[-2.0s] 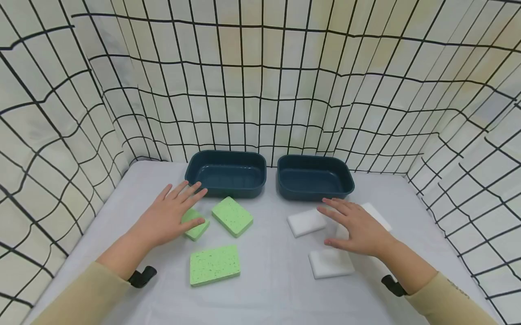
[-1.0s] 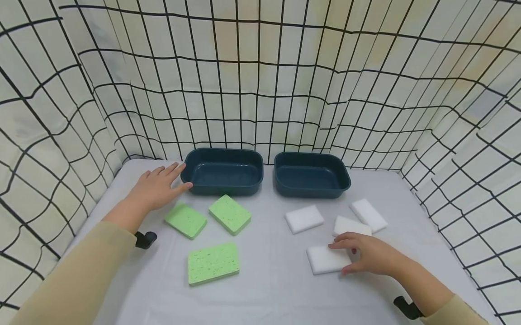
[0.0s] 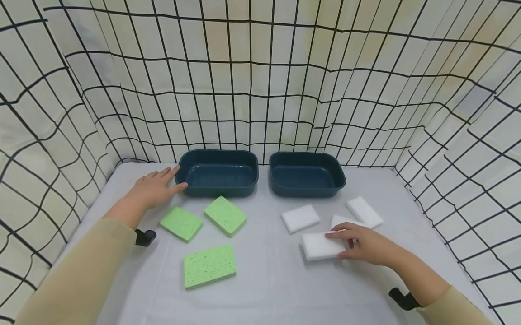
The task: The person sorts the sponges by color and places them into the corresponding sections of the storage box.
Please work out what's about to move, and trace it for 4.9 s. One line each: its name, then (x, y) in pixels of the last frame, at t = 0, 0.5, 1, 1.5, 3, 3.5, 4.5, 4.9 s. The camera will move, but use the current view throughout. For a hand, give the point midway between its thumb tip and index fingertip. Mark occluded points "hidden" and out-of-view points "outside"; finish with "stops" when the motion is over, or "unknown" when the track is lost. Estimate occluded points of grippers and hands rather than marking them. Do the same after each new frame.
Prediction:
white sponge: (324, 246) (314, 227) (279, 199) (239, 175) (212, 180) stops
right hand: (321, 247) (312, 227) (279, 199) (239, 175) (210, 179) (219, 172) (288, 204) (334, 223)

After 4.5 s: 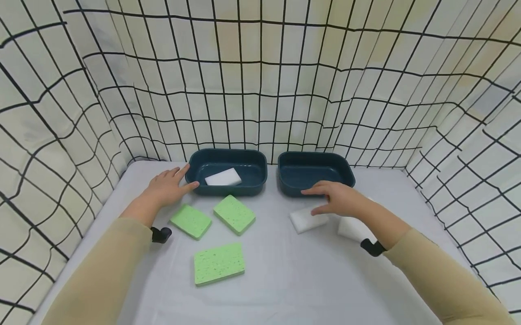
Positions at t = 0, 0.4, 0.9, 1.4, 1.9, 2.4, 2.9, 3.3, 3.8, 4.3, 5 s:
white sponge: (355, 230) (355, 230) (355, 230) (359, 230) (356, 226) (352, 216) (333, 203) (304, 192) (266, 178) (244, 171) (241, 179)
right hand: (296, 204) (343, 224) (352, 233) (353, 238) (353, 230) (351, 222) (330, 208) (302, 196) (264, 180) (242, 174) (238, 180)

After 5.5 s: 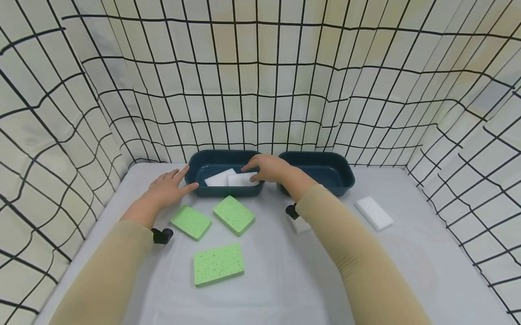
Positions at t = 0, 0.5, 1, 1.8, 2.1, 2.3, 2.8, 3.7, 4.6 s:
white sponge: (300, 224) (300, 224) (300, 224) (300, 224) (309, 218) (310, 217) (313, 211) (287, 191) (240, 166)
right hand: (237, 176) (258, 180) (298, 201) (306, 216) (306, 216) (306, 216) (308, 210) (285, 189) (240, 166)

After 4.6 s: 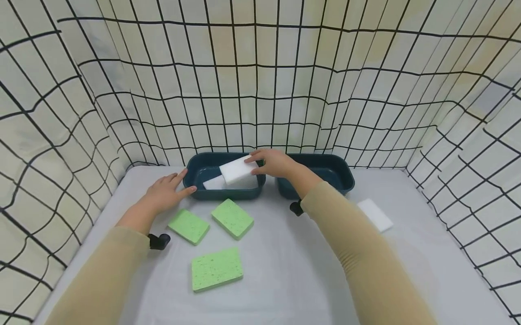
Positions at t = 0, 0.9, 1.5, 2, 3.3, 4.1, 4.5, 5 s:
white sponge: (239, 169) (213, 173) stops
white sponge: (375, 215) (375, 215) (375, 215) (375, 215) (375, 215) (375, 215) (374, 219) (381, 201)
right hand: (239, 168) (211, 172) (220, 169) (249, 170) (356, 209) (365, 223) (366, 221) (373, 207)

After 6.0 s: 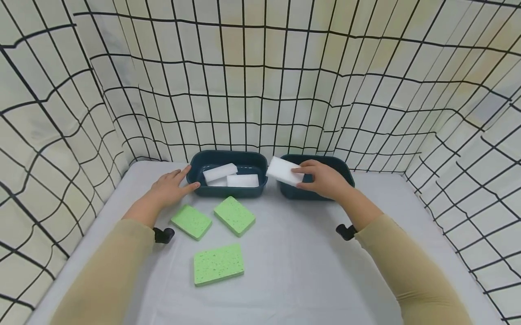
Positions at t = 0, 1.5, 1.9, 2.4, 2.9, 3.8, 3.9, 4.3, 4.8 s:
white sponge: (285, 172) (242, 178) stops
right hand: (285, 179) (241, 175) (250, 171) (281, 168) (328, 173) (335, 178) stops

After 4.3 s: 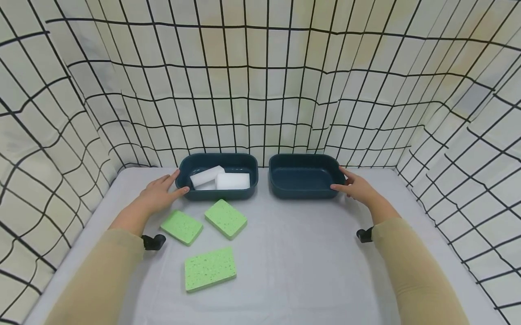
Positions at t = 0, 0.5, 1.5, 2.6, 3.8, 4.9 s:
green speckled sponge: (210, 269) (210, 269) (210, 269) (210, 268) (220, 243) (268, 188)

